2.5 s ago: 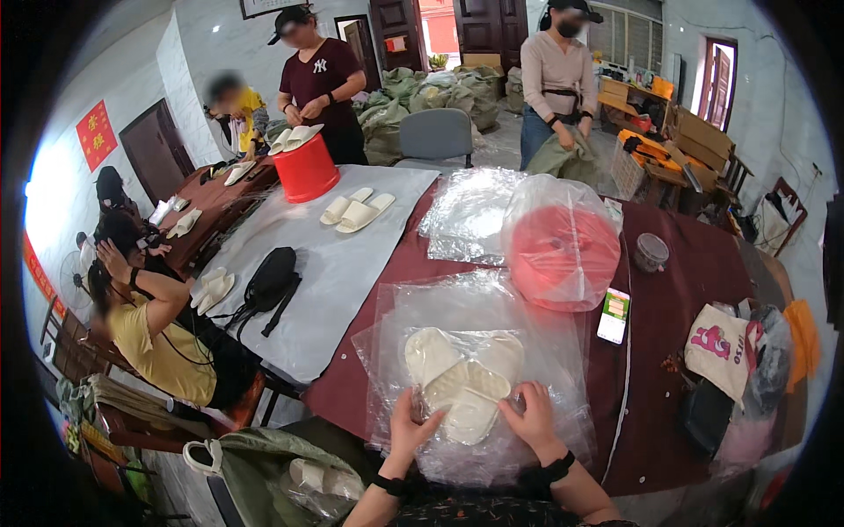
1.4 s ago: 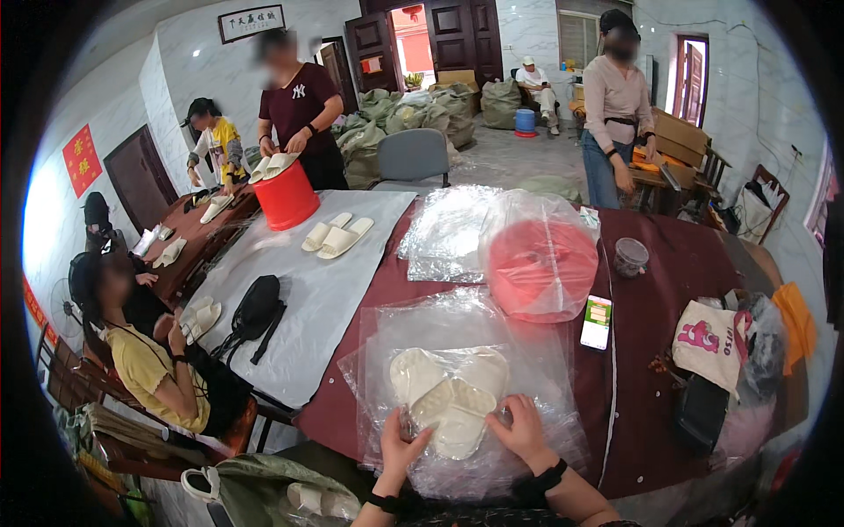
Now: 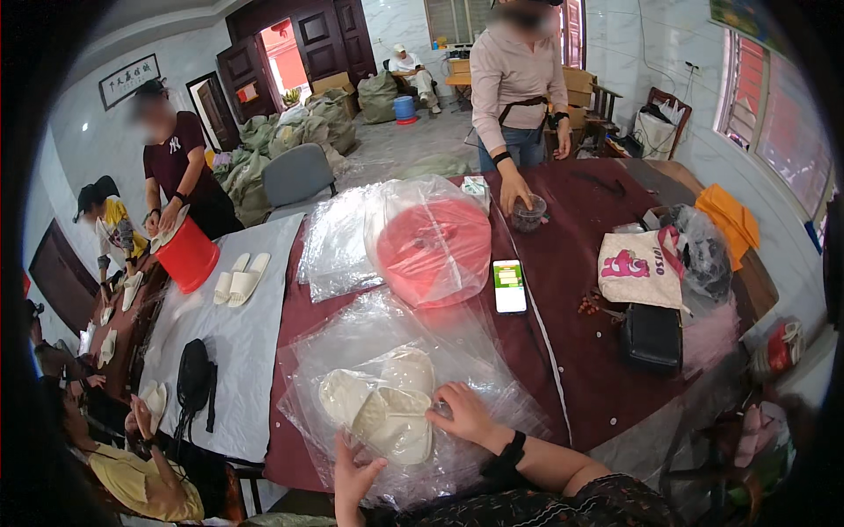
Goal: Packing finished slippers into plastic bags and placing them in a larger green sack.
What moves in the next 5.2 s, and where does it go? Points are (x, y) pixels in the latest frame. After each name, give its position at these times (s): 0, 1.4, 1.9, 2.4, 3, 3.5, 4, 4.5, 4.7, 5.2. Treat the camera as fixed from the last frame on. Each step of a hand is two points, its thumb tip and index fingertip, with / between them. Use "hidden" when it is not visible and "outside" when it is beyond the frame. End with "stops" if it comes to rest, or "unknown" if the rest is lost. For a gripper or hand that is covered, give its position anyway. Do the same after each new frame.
bagged pair of cream slippers: (384, 406) (386, 405) (380, 404) (375, 405) (363, 387) (360, 393) outside outside outside outside
left hand: (385, 460)/(341, 431) (384, 454)/(349, 428) (388, 432)/(372, 417) (380, 434)/(363, 421) (366, 416)/(352, 404) (355, 429)/(347, 416) outside outside outside (366, 515)/(356, 522)
right hand: (430, 413)/(440, 402) (434, 422)/(436, 393) (438, 428)/(425, 391) (454, 402)/(444, 394) (460, 405)/(450, 396) (452, 414)/(444, 399) (451, 421)/(438, 402) stops

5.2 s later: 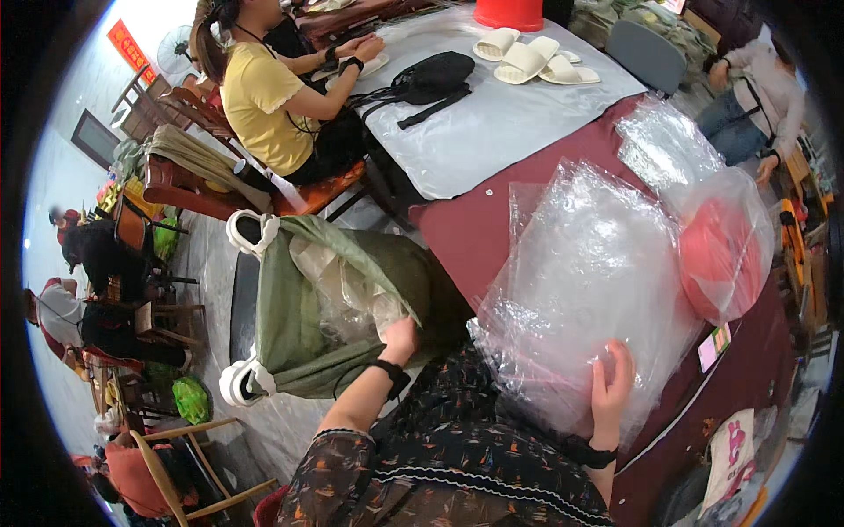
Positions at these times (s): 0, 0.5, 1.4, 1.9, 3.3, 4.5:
cream slipper: (526, 59) (526, 59) (526, 59) (526, 59) (536, 55) (530, 40)
large green woven sack: (350, 306) (371, 315) (333, 317) (381, 329) stops
left hand: (425, 322)/(407, 315) (286, 225)/(295, 220) (461, 336)/(417, 327) (547, 328)/(537, 275) (509, 60)/(520, 69) (506, 45)/(507, 47)
right hand: (601, 365)/(613, 346) (602, 367)/(612, 348) (595, 366)/(609, 350) (594, 364)/(609, 349) (585, 385)/(599, 368) (592, 375)/(606, 361)

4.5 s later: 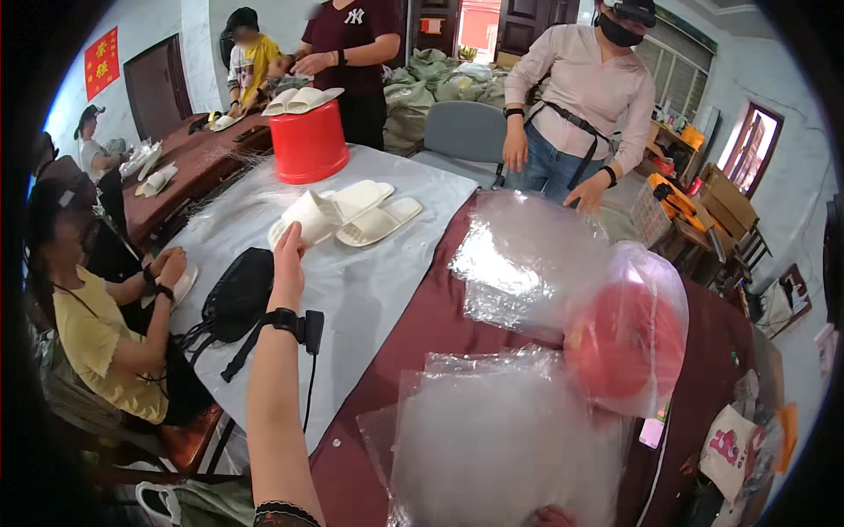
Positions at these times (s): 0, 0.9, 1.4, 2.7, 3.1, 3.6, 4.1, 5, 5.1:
cream slipper: (311, 219) (547, 517) (479, 481) (477, 473) (476, 475) (476, 469) (578, 473) outside outside
cream slipper: (285, 231) outside outside (549, 469) (545, 455) (532, 435) (630, 446) outside outside
clear plastic bag: hidden hidden hidden hidden hidden hidden (492, 466) (504, 481) (517, 487)
left hand: (294, 226)/(299, 222) (521, 471)/(528, 458) (486, 516)/(475, 469) (480, 514)/(462, 461) (473, 519)/(465, 464) (473, 515)/(469, 463) (468, 525)/(474, 486) (513, 520)/(525, 499) outside/(544, 512)
right hand: outside/(539, 520) outside/(534, 506) outside/(535, 525) (552, 494)/(580, 464) (561, 451)/(575, 423) (493, 455)/(515, 447) (604, 467)/(602, 472) outside outside

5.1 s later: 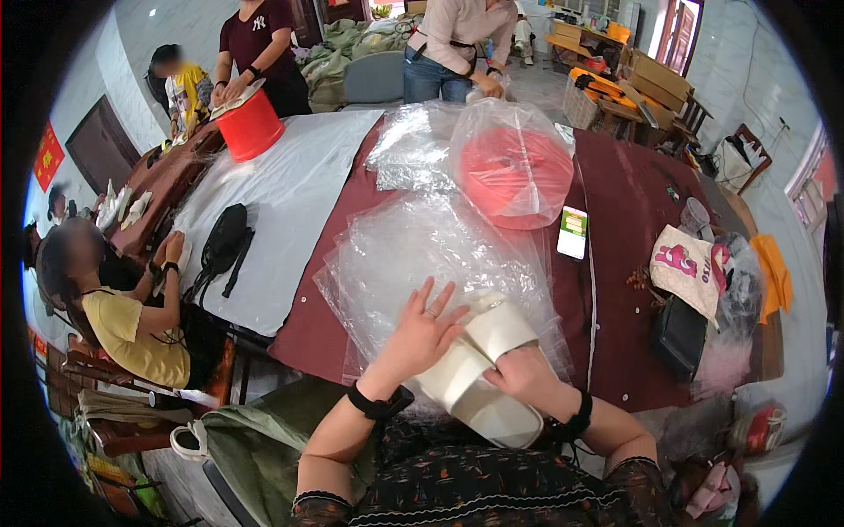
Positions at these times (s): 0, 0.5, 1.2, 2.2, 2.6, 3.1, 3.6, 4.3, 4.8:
cream slipper: (475, 389) (409, 297) (399, 290) (404, 297) (406, 295) (410, 288) (422, 286) (369, 317) (219, 461)
cream slipper: (508, 337) (459, 273) (443, 276) (453, 290) (455, 284) (460, 279) (473, 278) (424, 298) (245, 467)
clear plastic bag: (435, 290) (433, 294) (437, 304) (441, 310) (433, 303) (434, 292) (447, 289) (399, 307) (235, 467)
left hand: (457, 329)/(464, 306) (476, 359)/(488, 334) (397, 356)/(382, 320) (379, 350)/(377, 347) (393, 338)/(373, 329) (414, 327)/(398, 323) (411, 333)/(412, 311) (385, 360)/(367, 334) (253, 486)/(232, 486)
right hand: (484, 374)/(496, 365) (431, 302)/(442, 310) (496, 348)/(493, 331) (516, 319)/(517, 313) (463, 334)/(466, 313) (463, 331)/(469, 308) (474, 321)/(519, 274) (454, 341)/(459, 314) (462, 354)/(458, 319)

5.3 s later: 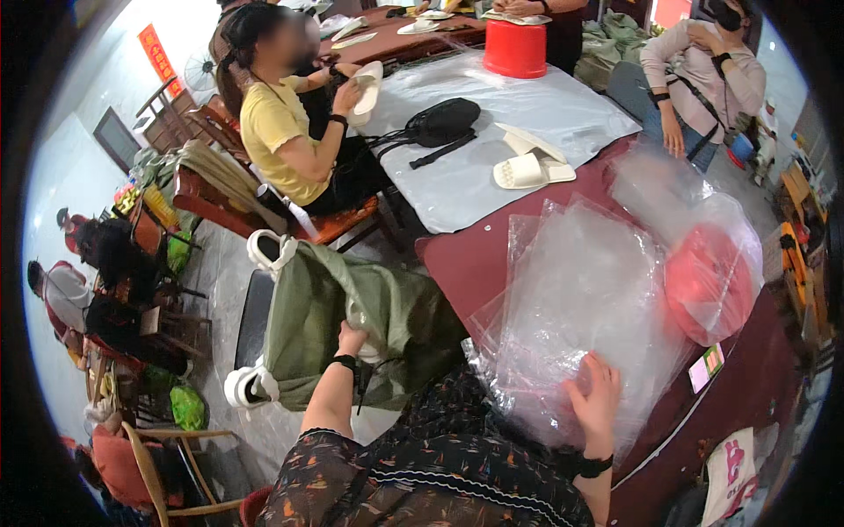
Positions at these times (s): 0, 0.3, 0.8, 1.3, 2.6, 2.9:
pair of cream slippers: (533, 161) (533, 161) (533, 161) (528, 163) (621, 314) (626, 317)
large green woven sack: (359, 327) (352, 335) (435, 290) stops
left hand: (369, 335)/(352, 323) (390, 360)/(391, 349) (453, 240)/(447, 226) (507, 158)/(506, 165) (633, 260)/(637, 248) (651, 274)/(653, 263)

